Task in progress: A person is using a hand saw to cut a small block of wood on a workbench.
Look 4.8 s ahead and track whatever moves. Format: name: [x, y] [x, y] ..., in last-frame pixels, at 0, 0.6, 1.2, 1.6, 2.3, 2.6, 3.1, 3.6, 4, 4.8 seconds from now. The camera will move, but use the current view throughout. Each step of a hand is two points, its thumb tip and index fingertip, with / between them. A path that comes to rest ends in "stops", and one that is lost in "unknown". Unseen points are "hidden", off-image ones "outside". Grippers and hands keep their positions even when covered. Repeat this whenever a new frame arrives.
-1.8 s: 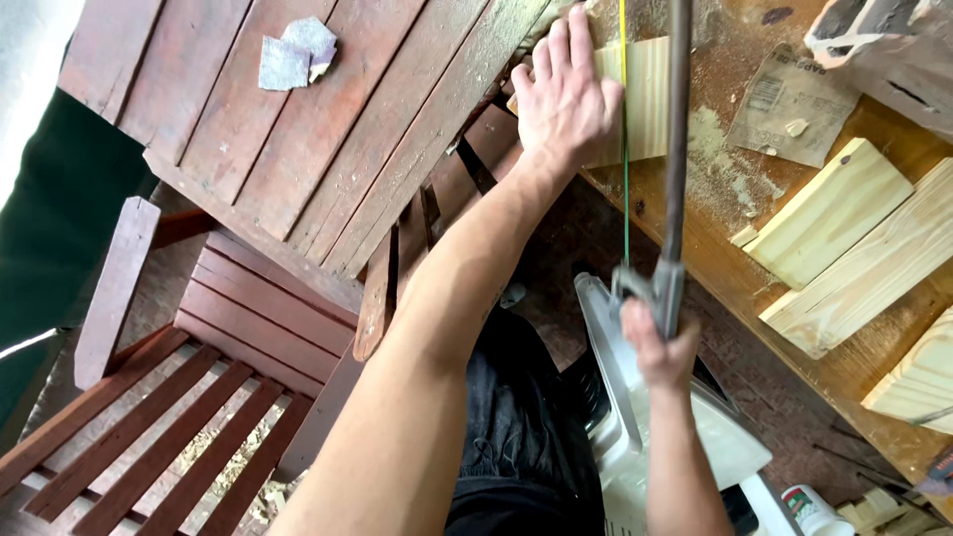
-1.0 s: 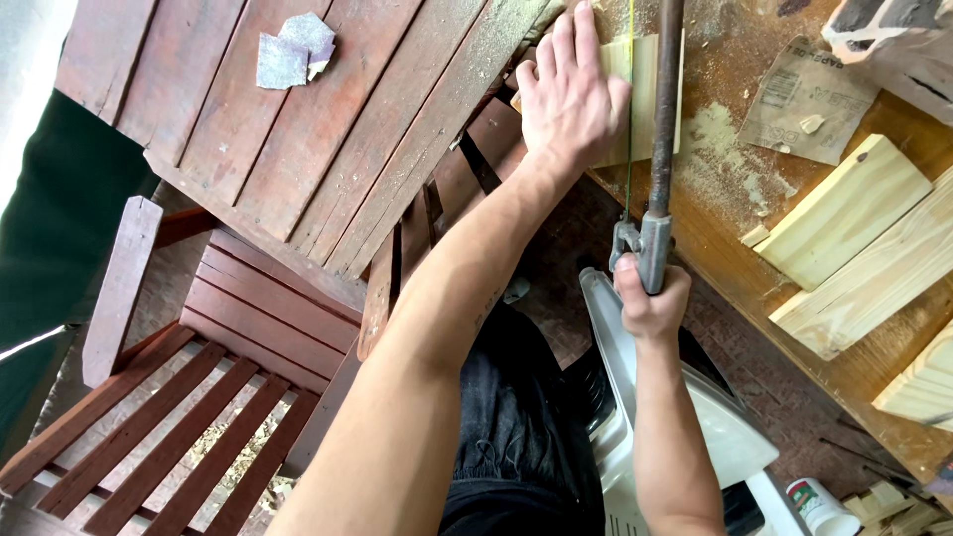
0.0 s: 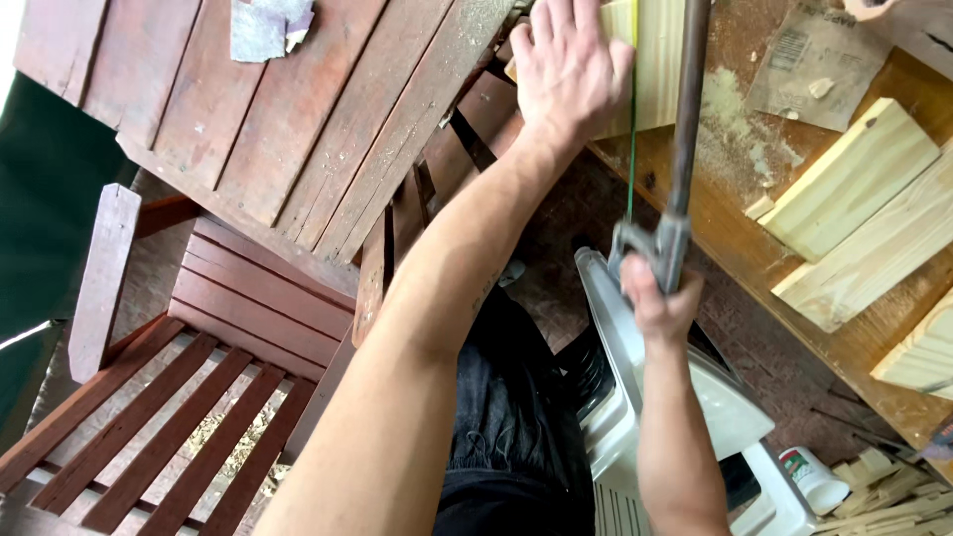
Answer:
hacksaw with gray metal frame: [683, 167] [679, 117] [676, 149] [688, 158] [688, 121] [680, 195] [673, 163] [676, 139] [681, 154] [675, 188]
small pale wood block: [631, 74] [634, 59] [623, 60] [625, 59] [629, 65] [628, 68] [630, 101] [630, 85] stops
left hand: [611, 43]/[586, 13] [617, 41]/outside [621, 41]/outside [611, 36]/outside [620, 36]/outside [616, 46]/outside [621, 74]/outside [627, 72]/outside [628, 78]/outside [622, 68]/[599, 7]
right hand: [637, 263]/[635, 291] [634, 222]/[633, 256] [636, 262]/[631, 276] [646, 263]/[649, 292] [647, 230]/[646, 261] [634, 316]/[625, 335] [627, 257]/[619, 289] [628, 234]/[624, 269] [630, 247]/[623, 273] [630, 282]/[623, 305]

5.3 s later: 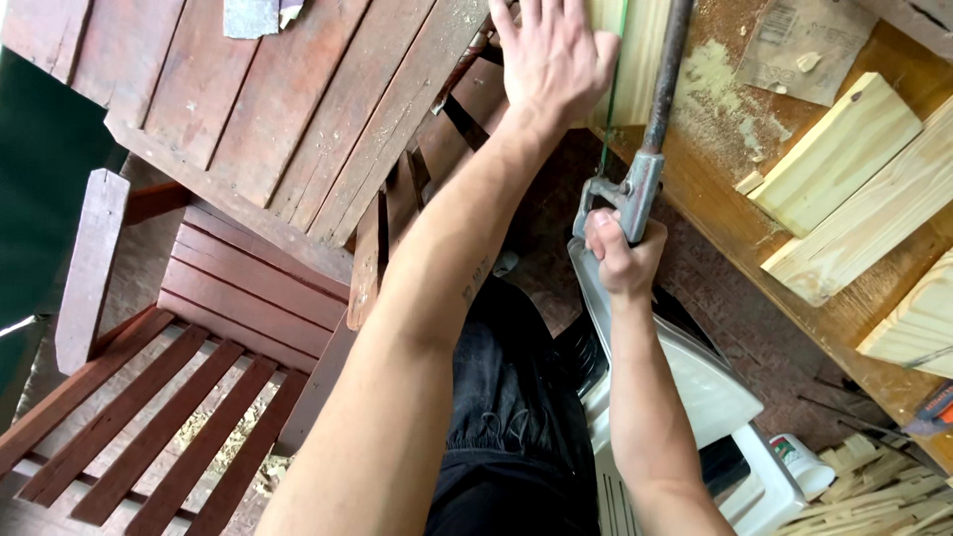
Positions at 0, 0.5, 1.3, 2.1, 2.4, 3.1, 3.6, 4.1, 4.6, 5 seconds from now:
hacksaw with gray metal frame: [658, 127] [625, 104] [630, 153] [632, 171] [626, 101] [637, 150] [616, 75] [632, 154] [621, 121] [636, 62]
small pale wood block: [619, 65] [585, 34] [590, 32] [590, 41] [590, 36] [594, 34] [595, 30] [589, 29] [583, 29] [595, 31]
left hand: [604, 30]/outside outside/[555, 12] outside/[559, 16] outside/[565, 26] outside/[566, 21] outside/[555, 17] outside/[559, 15] outside/[564, 1] outside outside
right hand: [599, 215]/[608, 256] [581, 194]/[583, 231] [583, 249]/[587, 284] [585, 271]/[587, 308] [583, 189]/[583, 234] [589, 277]/[598, 312] [574, 172]/[572, 213] [590, 280]/[591, 307] [580, 236]/[581, 264] [588, 167]/[591, 206]

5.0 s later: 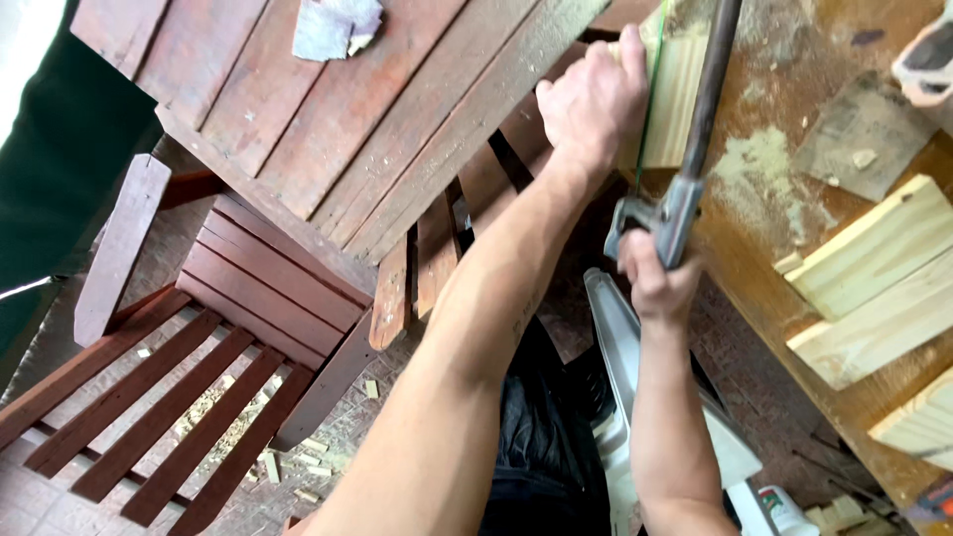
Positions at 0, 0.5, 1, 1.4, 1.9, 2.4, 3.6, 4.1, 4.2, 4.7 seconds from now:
hacksaw with gray metal frame: [697, 146] [684, 213] [690, 190] [706, 174] [708, 118] [683, 193] [680, 234] [684, 172] [680, 203] [689, 184]
left hand: [627, 55]/[630, 35] [625, 38]/[621, 67] [627, 42]/[633, 50] [629, 37]/[634, 89] [627, 40]/[629, 74] [621, 56]/[626, 37] [626, 29]/[630, 76] [620, 48]/[629, 33] [619, 39]/[624, 66] [628, 37]/[631, 42]
right hand: [636, 236]/[633, 272] [621, 347]/[621, 380] [621, 299]/[617, 326] [641, 275]/[642, 315] [643, 215]/[646, 256] [620, 308]/[620, 346] [626, 354]/[619, 373] [627, 276]/[618, 304] [621, 326]/[615, 354] [628, 288]/[618, 309]

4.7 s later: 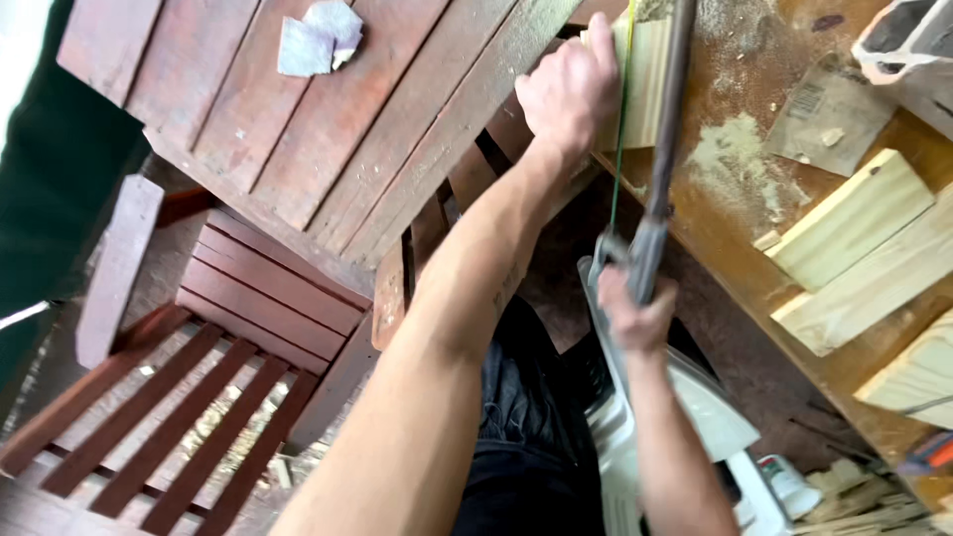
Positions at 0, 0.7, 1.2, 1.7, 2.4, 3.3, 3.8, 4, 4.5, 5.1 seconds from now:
hacksaw with gray metal frame: [663, 171] [655, 223] [668, 145] [630, 205] [655, 213] [653, 189] [659, 135] [653, 191] [674, 121] [664, 151]
left hand: [597, 35]/[602, 37] [593, 67]/[609, 80] [602, 29]/[607, 78] [596, 33]/[602, 76] [597, 27]/[599, 67] [598, 39]/[604, 44] [602, 29]/[602, 55] [595, 40]/[601, 25] [597, 49]/[597, 52] [596, 44]/[603, 13]
right hand: [610, 273]/[602, 293] [603, 317]/[602, 342] [610, 227]/[608, 258] [576, 297]/[576, 314] [597, 313]/[592, 337] [595, 301]/[588, 325] [600, 224]/[598, 264] [590, 301]/[586, 320] [607, 215]/[609, 242] [603, 251]/[616, 278]

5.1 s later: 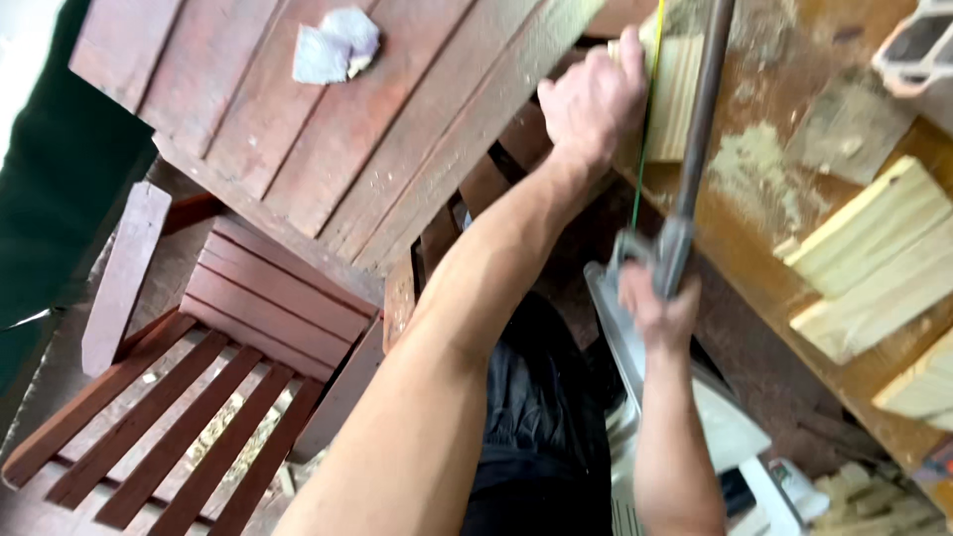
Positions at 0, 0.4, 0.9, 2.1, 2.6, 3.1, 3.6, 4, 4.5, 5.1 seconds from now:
hacksaw with gray metal frame: [691, 171] [699, 157] [683, 179] [671, 208] [689, 191] [687, 143] [670, 197] [660, 194] [654, 221] [661, 210]
left hand: [623, 66]/[628, 36] [634, 45]/[634, 106] [629, 52]/[636, 74] [635, 47]/[640, 44] [628, 75]/[631, 47] [638, 44]/[634, 109] [633, 51]/[632, 91] [634, 38]/[633, 86] [639, 30]/[637, 102] [642, 35]/[631, 105]
right hand: [628, 270]/[642, 297] [641, 252]/[635, 262] [622, 278]/[621, 299] [616, 312]/[615, 342] [620, 302]/[633, 324] [626, 240]/[625, 275] [613, 288]/[623, 302] [608, 285]/[629, 297] [603, 337]/[597, 364] [610, 302]/[608, 327]

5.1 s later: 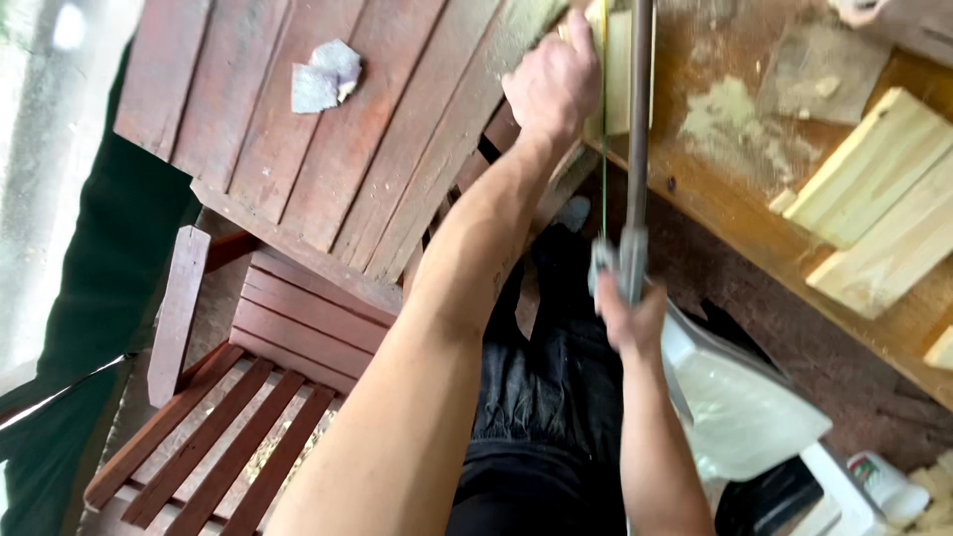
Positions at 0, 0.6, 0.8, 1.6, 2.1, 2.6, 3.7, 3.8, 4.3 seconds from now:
hacksaw with gray metal frame: [637, 176] [623, 180] [624, 187] [648, 171] [653, 131] [661, 86] [649, 107] [645, 106] [631, 108]
small pale wood block: [610, 74] [603, 72] [603, 76] [605, 69] [607, 72] [611, 77] [606, 71] [599, 70] [590, 78]
left hand: [574, 12]/[586, 80] [570, 10]/[586, 78] [569, 16]/[586, 82] [569, 10]/[581, 76] [566, 13]/[581, 66] [574, 29]/[579, 53] [565, 15]/[579, 66] [558, 27]/[561, 45] [529, 28]/[561, 78]
right hand: [602, 274]/[604, 299] [592, 297]/[590, 312] [594, 301]/[589, 322] [598, 293]/[602, 301] [609, 230]/[614, 230] [614, 195]/[621, 202] [609, 224]/[617, 240] [611, 227]/[617, 235] [620, 236]/[627, 253]

